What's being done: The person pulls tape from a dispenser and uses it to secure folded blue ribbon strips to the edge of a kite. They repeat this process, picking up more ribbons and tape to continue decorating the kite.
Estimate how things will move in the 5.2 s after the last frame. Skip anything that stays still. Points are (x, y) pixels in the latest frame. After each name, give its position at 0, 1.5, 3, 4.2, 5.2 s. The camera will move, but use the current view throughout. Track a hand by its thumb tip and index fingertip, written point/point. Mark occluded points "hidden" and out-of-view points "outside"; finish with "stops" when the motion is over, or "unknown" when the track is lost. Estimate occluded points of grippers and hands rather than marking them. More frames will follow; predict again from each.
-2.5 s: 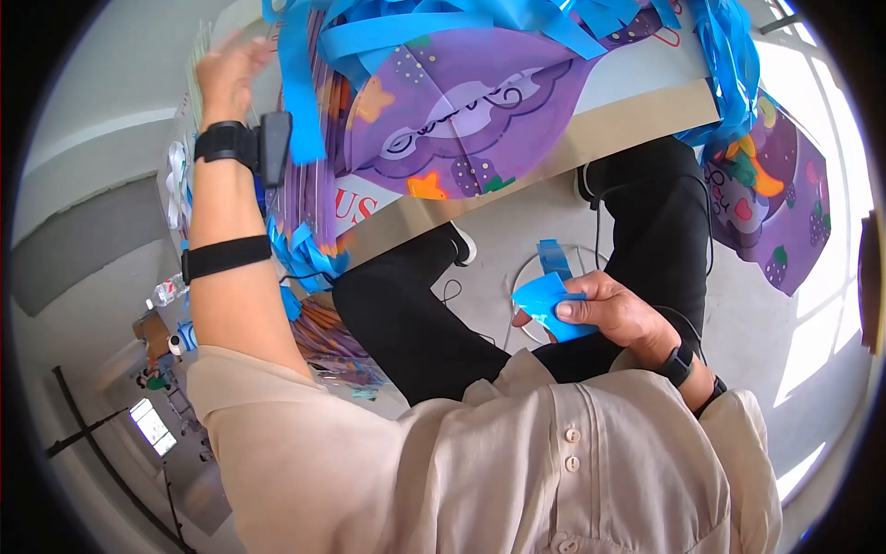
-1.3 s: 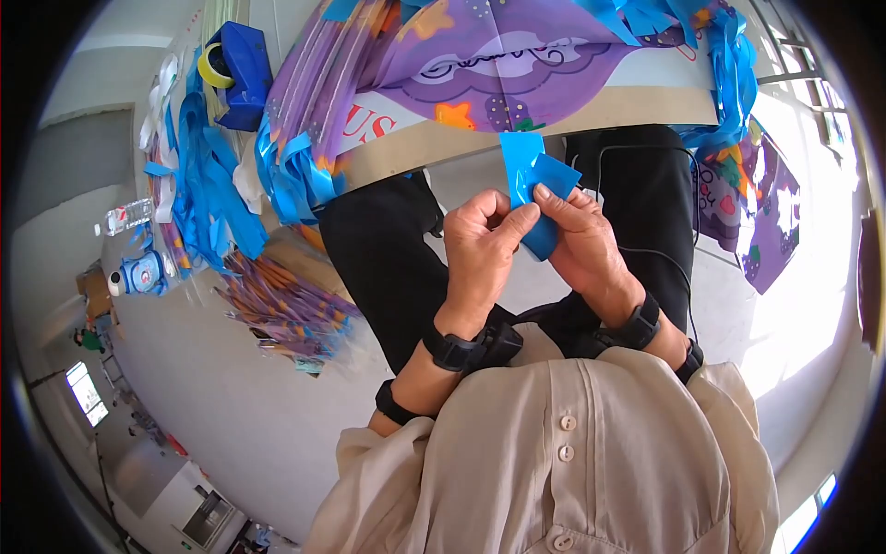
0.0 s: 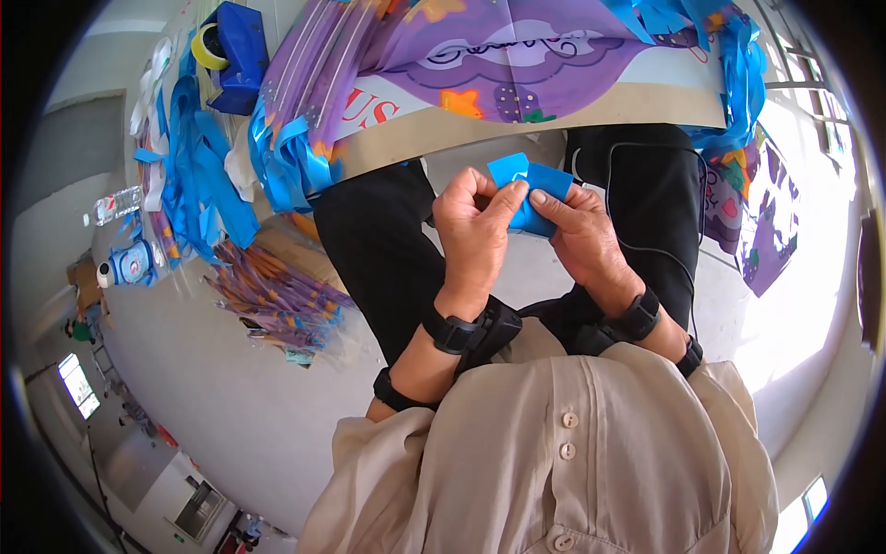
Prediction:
bunch of blue ribbons: (537, 198) (551, 196) (548, 142) (530, 149) (528, 154)
blue ribbon strip: hidden (525, 173) (504, 130) stops
left hand: (520, 180)/(498, 205) (510, 185)/(503, 181) (498, 123)/(483, 127) (489, 144)/(485, 123) (493, 162)/(500, 127)
right hand: (536, 192)/(522, 187) (541, 187)/(530, 190) (540, 139)/(529, 145) (522, 147)/(519, 147) (520, 150)/(516, 155)

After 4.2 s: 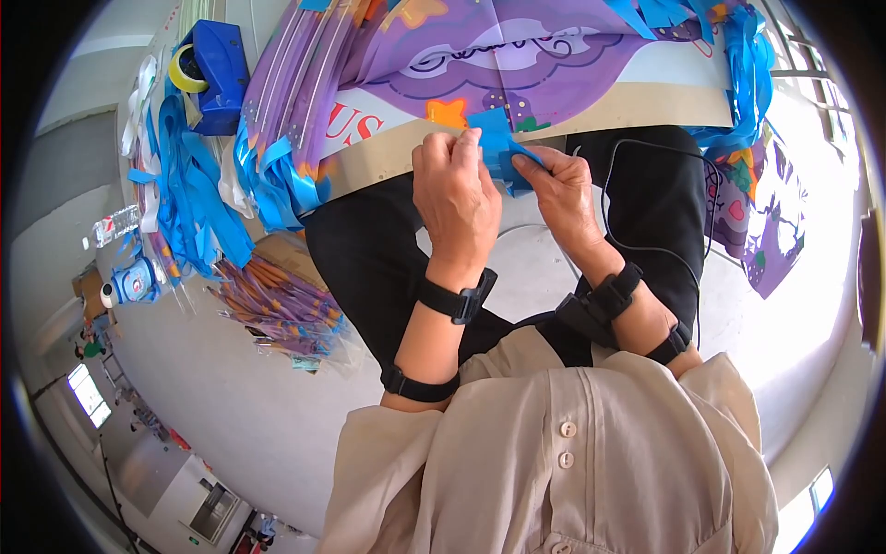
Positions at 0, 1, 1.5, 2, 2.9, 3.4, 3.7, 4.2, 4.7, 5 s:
bunch of blue ribbons: (523, 161) (522, 166) (524, 169) (506, 196) (492, 192) (491, 193) (490, 193) (495, 196) (501, 207) (502, 209)
blue ribbon strip: (494, 141) (494, 136) (495, 137) (489, 127) (468, 144) (469, 144) (469, 144) (480, 149) (497, 149) (505, 151)
piece of clear tape: hidden hidden hidden hidden hidden hidden (211, 131) (222, 130) (474, 116) (486, 116)
left hand: (478, 159)/(473, 137) (484, 177)/(490, 139) (485, 176)/(491, 139) (477, 166)/(491, 132) (188, 106)/(187, 111) (196, 132)/(197, 131) (205, 127)/(210, 127) (223, 130)/(224, 132) (464, 113)/(469, 116) (482, 114)/(486, 119)
right hand: (514, 160)/(512, 159) (512, 163)/(509, 167) (520, 172)/(519, 169) (525, 204)/(523, 189) (519, 202)/(518, 186) unknown

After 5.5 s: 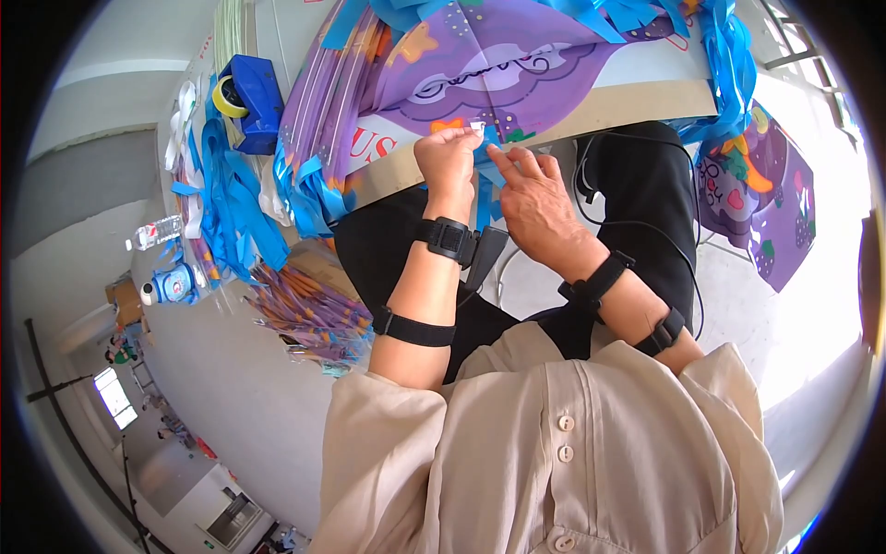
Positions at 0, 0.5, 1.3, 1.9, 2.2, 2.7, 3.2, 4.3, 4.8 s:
bunch of blue ribbons: (496, 209) hidden hidden (539, 179) (559, 178) (572, 170) (727, 221) (637, 344) (590, 289)
blue ribbon strip: (486, 158) (491, 160) (484, 153) (495, 176) stops
blue ribbon strip: hidden hidden hidden hidden hidden hidden hidden (610, 357) (439, 263)
left hand: (479, 130)/(475, 131) (480, 139)/(474, 135) (481, 135)/(452, 132) (475, 127)/(472, 135) (539, 191)/(535, 181) (548, 181)/(538, 186) (502, 192)/(498, 198) (589, 381)/(568, 372) (428, 261)/(423, 276)
right hand: (513, 209)/(514, 203) (515, 210)/(516, 205) (516, 207)/(515, 204) (529, 181)/(525, 187) (546, 172)/(535, 177) (567, 161)/(553, 164) (723, 215)/(697, 227) (620, 344)/(605, 343) (579, 284)/(565, 297)

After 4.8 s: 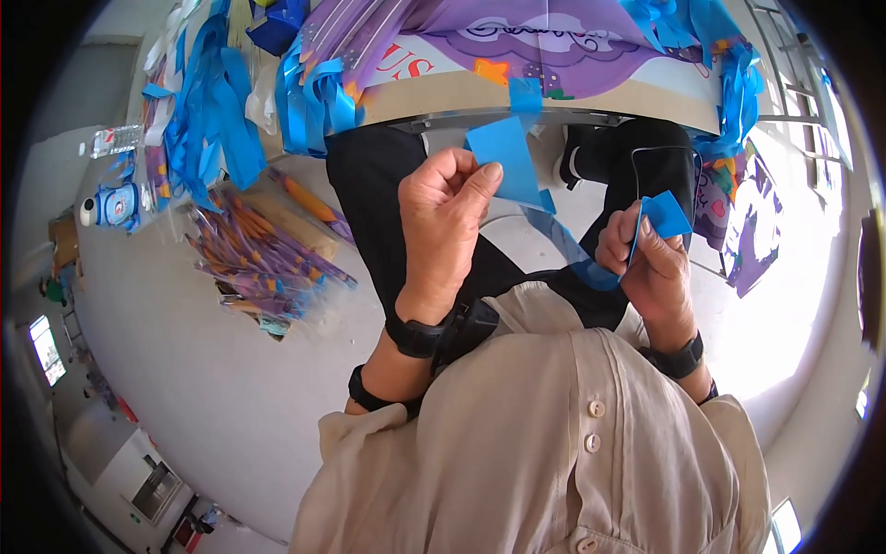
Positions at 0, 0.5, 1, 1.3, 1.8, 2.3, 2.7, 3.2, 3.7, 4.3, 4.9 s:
bunch of blue ribbons: (659, 222) (724, 277) (720, 371) (733, 394) (711, 386) (772, 330) (747, 284) (764, 294) (741, 258) (668, 202) (663, 191)
blue ribbon strip: (509, 169) (557, 210) (590, 247) (594, 246) (631, 261) (651, 255) (617, 194) (611, 181) (569, 150) (569, 126) (569, 98)
left hand: (496, 165)/(483, 182) (456, 140)/(441, 138) (538, 196)/(551, 189) (534, 196)/(558, 191) (548, 233)/(563, 232) (527, 202)/(526, 201) (463, 163)/(462, 162) (751, 251)/(767, 223) (574, 166)/(574, 165) (576, 157)/(578, 152) (557, 126)/(570, 96)
right hand: (651, 214)/(630, 229) (725, 277)/(692, 289) (776, 410)/(756, 393) (798, 477)/(794, 466) unknown

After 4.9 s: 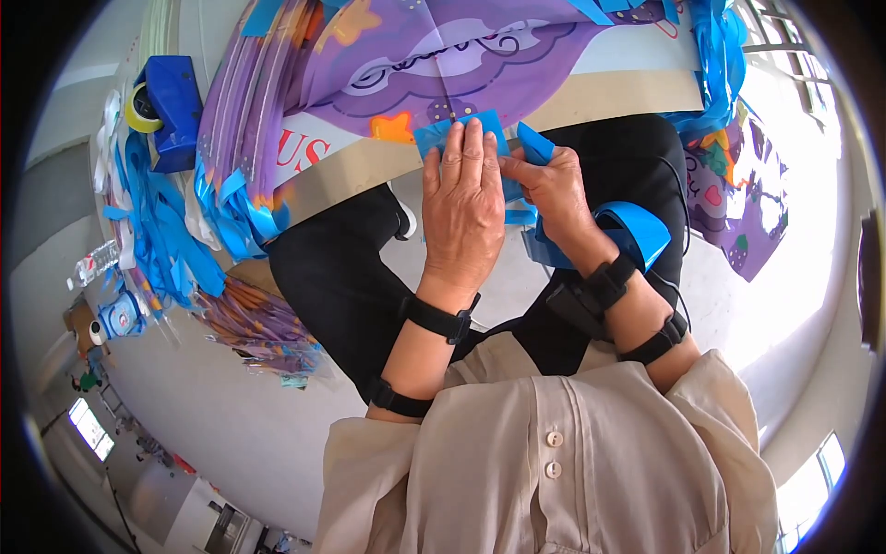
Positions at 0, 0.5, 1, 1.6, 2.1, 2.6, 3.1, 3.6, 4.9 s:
bunch of blue ribbons: (630, 229) (630, 228) (630, 227) (629, 226) (628, 225) (618, 224) (591, 223) (535, 138) (533, 137)
left hand: (481, 180)/(488, 136) (483, 179)/(491, 133) (488, 176)/(489, 130) (488, 176)/(490, 132) (484, 174)/(490, 132) (469, 171)/(487, 125) (461, 170)/(478, 117) (204, 171)/(188, 156) (175, 168)/(174, 176)
right hand: (498, 164)/(505, 168) (498, 161)/(504, 164) (499, 159)/(501, 160) (503, 148)/(500, 150) (505, 144)/(504, 152) (502, 130)/(502, 143) (493, 132)/(499, 142) stops

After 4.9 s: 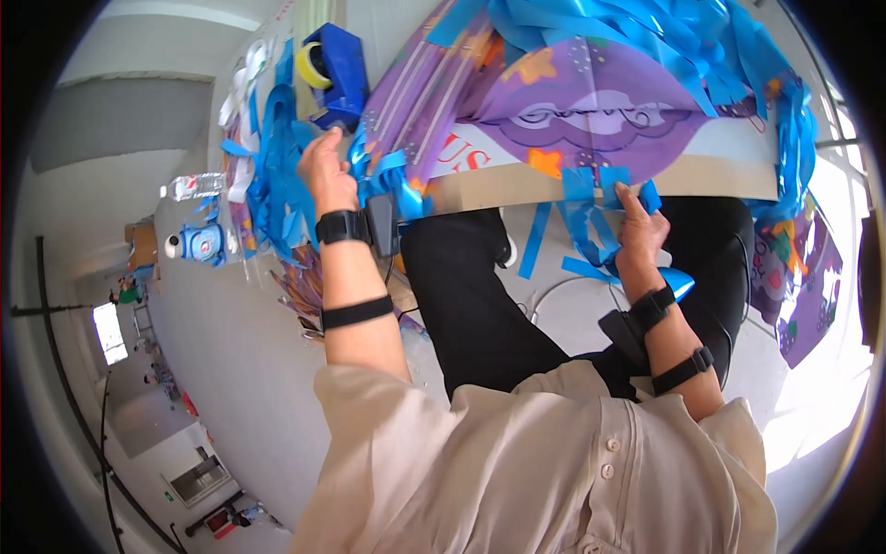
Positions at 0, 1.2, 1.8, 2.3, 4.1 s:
bunch of blue ribbons: (648, 198) (642, 198) (641, 199) (691, 267) (746, 267)
piece of clear tape: (336, 126) (623, 177) (613, 172) hidden hidden
left hand: (340, 127)/(337, 133) (621, 172)/(617, 167) (588, 137)/(573, 156) (599, 243)/(593, 201) outside
right hand: (619, 186)/(624, 196) (621, 185)/(619, 203) (618, 189)/(617, 203) (672, 246)/(672, 238) (740, 253)/(729, 245)

